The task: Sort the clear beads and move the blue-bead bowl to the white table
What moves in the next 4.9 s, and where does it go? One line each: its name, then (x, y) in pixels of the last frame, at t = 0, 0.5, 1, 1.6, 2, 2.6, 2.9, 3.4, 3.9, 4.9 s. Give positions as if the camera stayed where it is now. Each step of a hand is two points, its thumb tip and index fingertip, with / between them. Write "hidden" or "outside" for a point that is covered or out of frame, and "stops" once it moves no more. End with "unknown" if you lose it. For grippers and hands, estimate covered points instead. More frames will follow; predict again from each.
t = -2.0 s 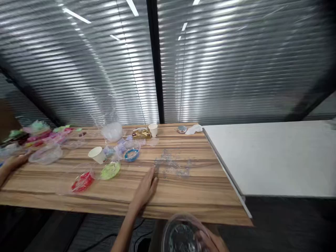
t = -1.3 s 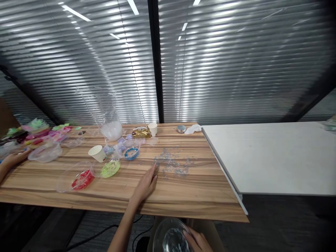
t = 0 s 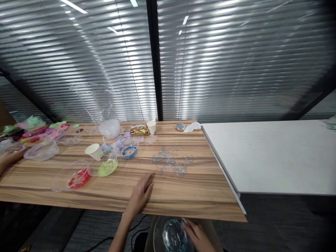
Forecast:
clear plastic bowl with light blue beads: (173, 236) (172, 235) (173, 238) (187, 238) (180, 244) (178, 236) (179, 236) (178, 233) (177, 233) (176, 231)
left hand: (151, 185)/(153, 174) (153, 186)/(156, 176) (162, 197)/(168, 187) (185, 249)/(193, 244) (185, 219)/(192, 215) (179, 190)/(179, 176) (181, 188)/(181, 174) stops

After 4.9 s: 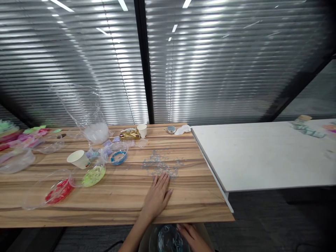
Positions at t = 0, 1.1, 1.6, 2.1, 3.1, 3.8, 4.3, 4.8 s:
right hand: (177, 228)/(175, 222) (179, 236)/(175, 226) (179, 236)/(174, 227) unknown

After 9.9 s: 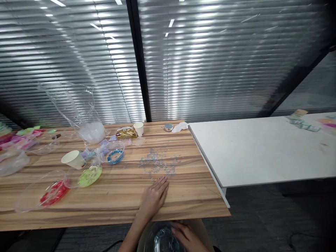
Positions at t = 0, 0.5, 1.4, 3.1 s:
clear plastic bowl with light blue beads: (164, 239) (164, 239) (165, 245) (201, 200)
right hand: (173, 230)/(169, 222) (173, 230)/(169, 223) (172, 234)/(169, 228) (214, 190)/(205, 184)

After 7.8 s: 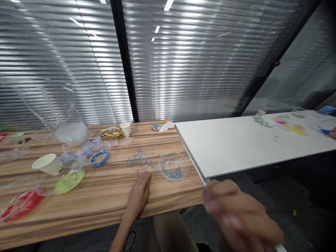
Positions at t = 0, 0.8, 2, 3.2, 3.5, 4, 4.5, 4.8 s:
left hand: (146, 184)/(152, 174) (150, 188)/(149, 174) (147, 197)/(151, 183) stops

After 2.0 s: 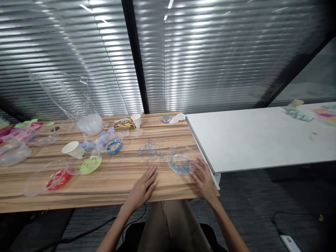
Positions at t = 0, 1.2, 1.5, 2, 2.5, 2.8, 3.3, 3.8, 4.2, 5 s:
right hand: (192, 173)/(191, 164) (196, 171)/(195, 164) (195, 171)/(195, 163) (199, 167)/(199, 160) (198, 169)/(197, 161) stops

